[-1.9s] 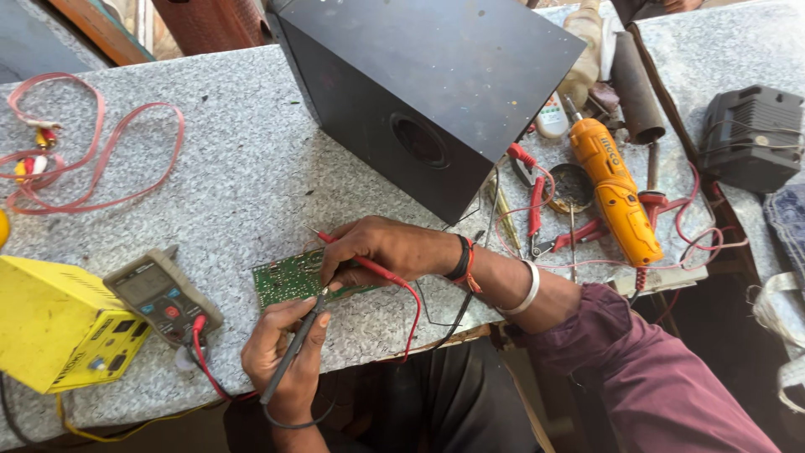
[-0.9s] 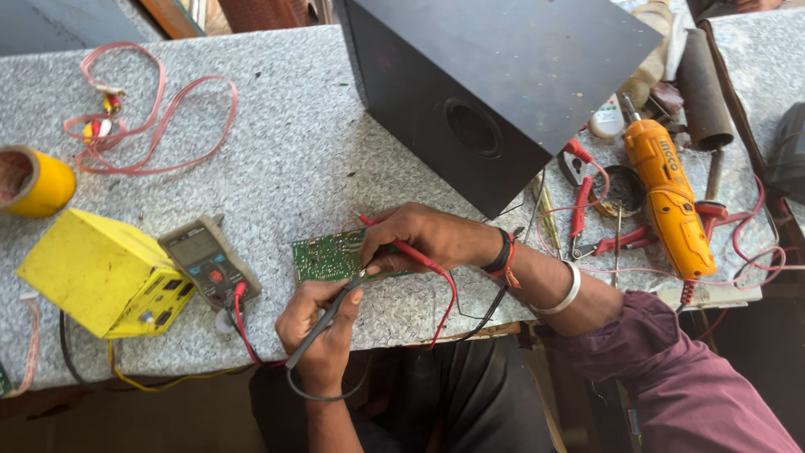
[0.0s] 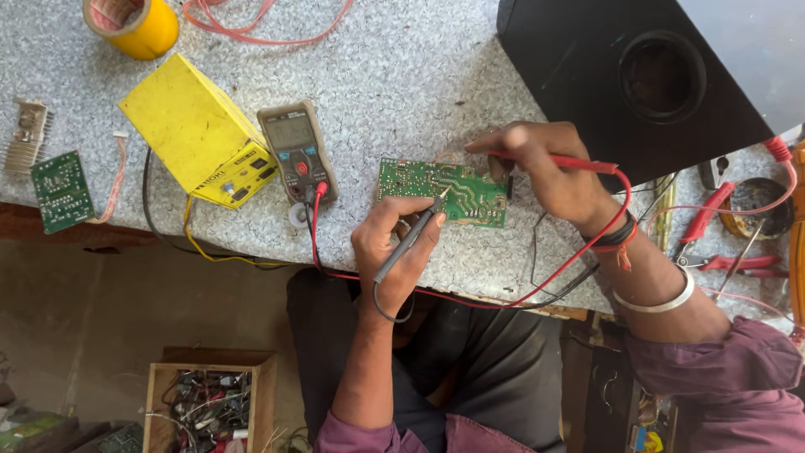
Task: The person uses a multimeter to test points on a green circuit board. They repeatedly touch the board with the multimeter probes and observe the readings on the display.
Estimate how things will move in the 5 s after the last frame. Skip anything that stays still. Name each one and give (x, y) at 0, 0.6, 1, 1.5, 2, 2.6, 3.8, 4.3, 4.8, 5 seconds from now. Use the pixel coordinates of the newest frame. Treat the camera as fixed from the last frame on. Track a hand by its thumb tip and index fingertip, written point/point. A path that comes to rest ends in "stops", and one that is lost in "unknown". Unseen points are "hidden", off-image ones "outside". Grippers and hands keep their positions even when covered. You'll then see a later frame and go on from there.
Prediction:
red multimeter probe: (553, 161) (546, 176) (543, 179) (543, 179) (540, 179) (550, 174) (513, 201) stops
dark grey multimeter probe: (409, 239) (419, 254) (418, 256) (420, 256) (419, 257) (414, 254) stops
left hand: (441, 217)/(429, 203) (457, 236)/(448, 220) (457, 240)/(448, 226) (459, 241)/(447, 227) (456, 241)/(447, 227) (454, 234)/(443, 218) stops
right hand: (516, 134)/(477, 141) (497, 205)/(493, 204) (496, 204)/(494, 203) (494, 204)/(492, 203) (494, 205)/(490, 203) (491, 183)/(486, 180) (470, 214)/(462, 198) (468, 212)/(460, 196) (469, 214)/(459, 196) (467, 228)/(457, 203)

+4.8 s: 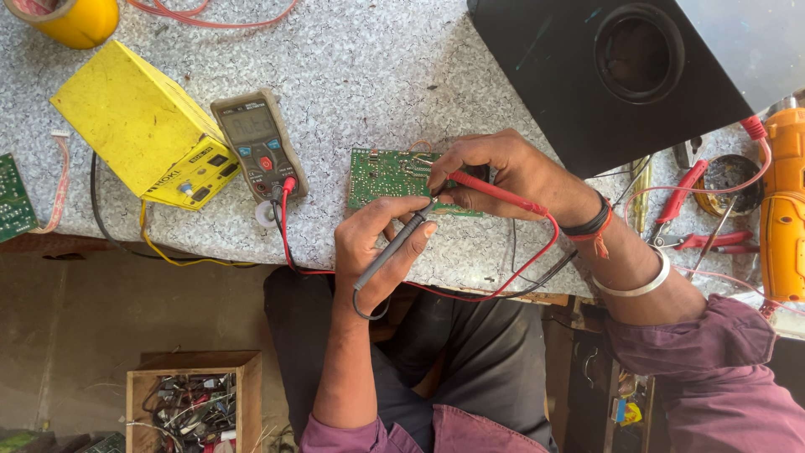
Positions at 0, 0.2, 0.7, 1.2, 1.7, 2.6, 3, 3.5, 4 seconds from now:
red multimeter probe: (491, 189) (487, 192) (489, 196) (485, 197) (485, 199) (496, 186) (526, 138) (511, 152) (523, 143)
left hand: (434, 226)/(424, 202) (434, 225)/(421, 205) (438, 227)/(423, 215) (436, 227)/(424, 210) (438, 227)/(420, 213) (428, 216)/(415, 200) (419, 203)/(406, 187) (425, 202)/(414, 186) (428, 203)/(414, 188)
right hand: (448, 203)/(437, 186) (447, 217)/(435, 193) (445, 215)/(439, 197) (443, 214)/(435, 195) (446, 225)/(435, 198) (448, 203)/(441, 181) (499, 110)/(454, 129) (464, 165)/(460, 151) (474, 146)/(472, 142)

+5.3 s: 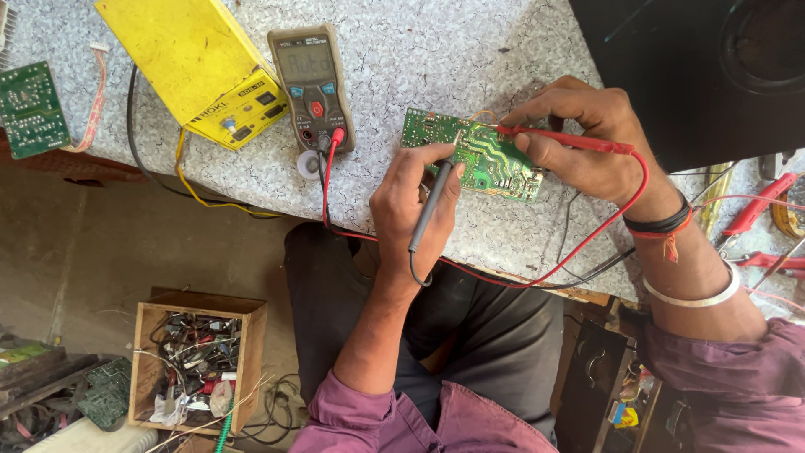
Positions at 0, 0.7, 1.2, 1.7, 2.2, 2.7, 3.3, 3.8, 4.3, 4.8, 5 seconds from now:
green circuit board: (473, 152) (473, 153) (472, 153) (473, 152) (473, 152) (473, 135) (485, 133) (483, 133) (488, 135) (487, 150) (485, 153)
red multimeter probe: (563, 138) (553, 145) (548, 147) (549, 147) (557, 133) (563, 143) (549, 143) (564, 130) (579, 124) (575, 130) (572, 132)
dark grey multimeter probe: (431, 204) (431, 204) (432, 205) (432, 206) (432, 207) (431, 211) (434, 210) (431, 215) (429, 219) stops
left hand: (461, 167)/(448, 147) (460, 168)/(449, 150) (461, 168)/(450, 150) (463, 168)/(451, 151) (462, 169)/(451, 151) (463, 171)/(450, 152) (466, 171)/(455, 152) (467, 174)/(456, 155) (469, 179)/(456, 158) (473, 185)/(462, 161) (474, 185)/(464, 161)
right hand: (525, 147)/(511, 121) (514, 156)/(501, 129) (511, 161)/(498, 131) (511, 161)/(498, 134) (515, 138)/(505, 106) (519, 152)/(519, 118) (518, 165)/(510, 118) (533, 152)/(519, 115) (537, 148)/(530, 103) (533, 154)/(523, 117) (532, 158)/(518, 119)

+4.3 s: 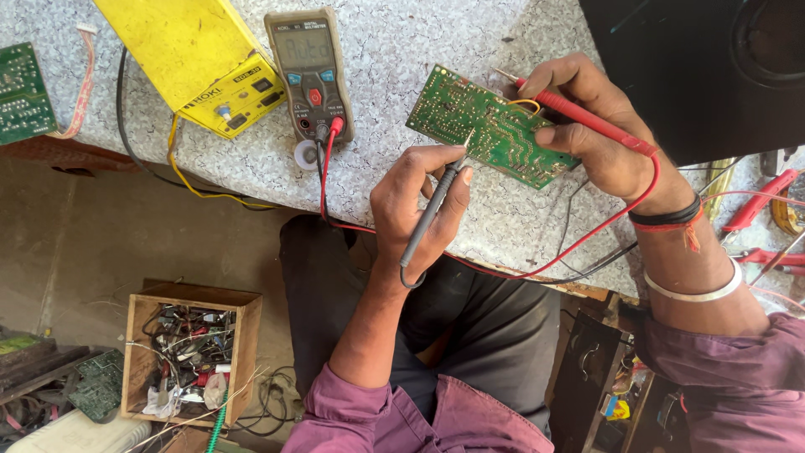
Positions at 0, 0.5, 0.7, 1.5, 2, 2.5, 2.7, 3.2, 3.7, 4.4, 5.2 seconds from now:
green circuit board: (491, 127) (489, 142) (487, 146) (491, 148) (492, 149) (492, 151) (490, 151) (487, 148) (482, 164) (486, 166) (485, 143)
red multimeter probe: (582, 117) (578, 123) (575, 125) (575, 125) (575, 125) (573, 127) (571, 127) (573, 133) (567, 140) (566, 145) (589, 153)
left hand: (470, 172)/(457, 151) (474, 178)/(464, 154) (476, 178)/(466, 154) (474, 174)/(463, 151) (474, 175)/(462, 151) (480, 179)/(472, 156) (480, 180)/(472, 157) (480, 181)/(474, 160) (479, 183)/(475, 164) (477, 184)/(471, 167) (479, 179)/(472, 159)
right hand: (539, 141)/(533, 95) (535, 147)/(525, 109) (534, 152)/(520, 112) (537, 148)/(521, 110) (536, 148)/(520, 112) (535, 151)/(518, 114) (533, 151)/(515, 114) (528, 155)/(521, 112) (523, 162)/(518, 119) (527, 162)/(519, 127) (529, 154)/(539, 131)

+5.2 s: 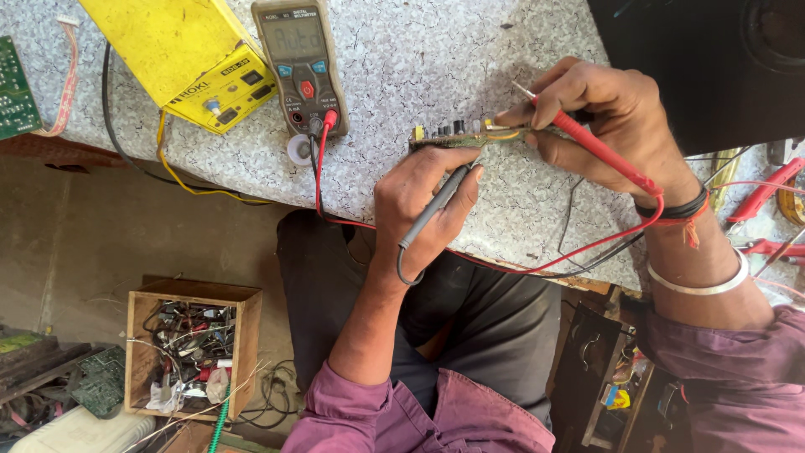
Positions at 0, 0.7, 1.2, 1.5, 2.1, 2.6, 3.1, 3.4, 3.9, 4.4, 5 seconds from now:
green circuit board: (484, 135) (485, 128) (488, 129) (488, 130) (465, 116) (444, 107) (440, 122) (447, 109) (452, 102) (456, 104) (456, 149)
red multimeter probe: (591, 143) (582, 135) (589, 123) (585, 114) (536, 140) (513, 114) (502, 125) (504, 118) (510, 111) (522, 92) (514, 134)
dark grey multimeter probe: (435, 205) (438, 199) (439, 200) (436, 201) (391, 202) (355, 172) (362, 177) (362, 182) (363, 183) (366, 185) (393, 199)
left hand: (479, 171)/(471, 151) (470, 164)/(462, 149) (472, 165)/(462, 148) (470, 165)/(462, 149) (430, 166)/(417, 147) (385, 160)/(368, 144) (391, 162)/(375, 144) (395, 163)/(378, 142) (398, 161)/(379, 144) (403, 162)/(381, 145) (435, 163)/(423, 143)
right hand: (530, 145)/(539, 122) (523, 135)/(530, 113) (529, 116)/(534, 105) (527, 104)/(527, 95) (484, 138)/(501, 103) (465, 123)/(480, 99) (456, 137)/(467, 117) (460, 126)/(472, 107) (469, 118)/(474, 98) (476, 91)/(480, 85) (471, 135)/(483, 120)

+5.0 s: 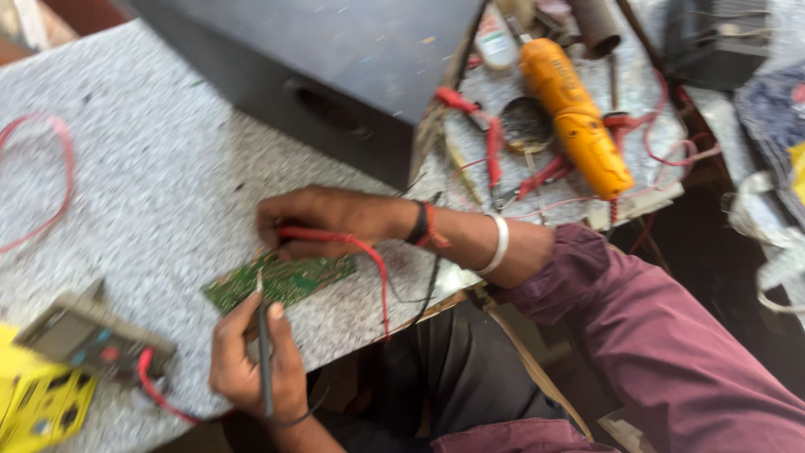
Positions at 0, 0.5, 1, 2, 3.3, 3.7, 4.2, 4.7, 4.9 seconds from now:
green circuit board: (280, 279) (289, 263) (280, 263) stops
red multimeter probe: (314, 235) (339, 217) (328, 192) (362, 161) (360, 164) (348, 161) (354, 142) (368, 169) (365, 162)
dark grey multimeter probe: (264, 352) (293, 336) (298, 332) (306, 332) (313, 326) stops
left hand: (277, 299)/(256, 293) (299, 289)/(279, 279) (303, 284)/(281, 276) (318, 285)/(296, 275) (322, 286)/(303, 275) stops
right hand: (283, 261)/(283, 245) (309, 240)/(296, 230) (275, 194)/(264, 205) (340, 192)/(335, 206) (337, 194)/(334, 208) (313, 168)/(293, 122) (338, 149)/(316, 63) (324, 198)/(316, 200) (335, 195)/(330, 208)

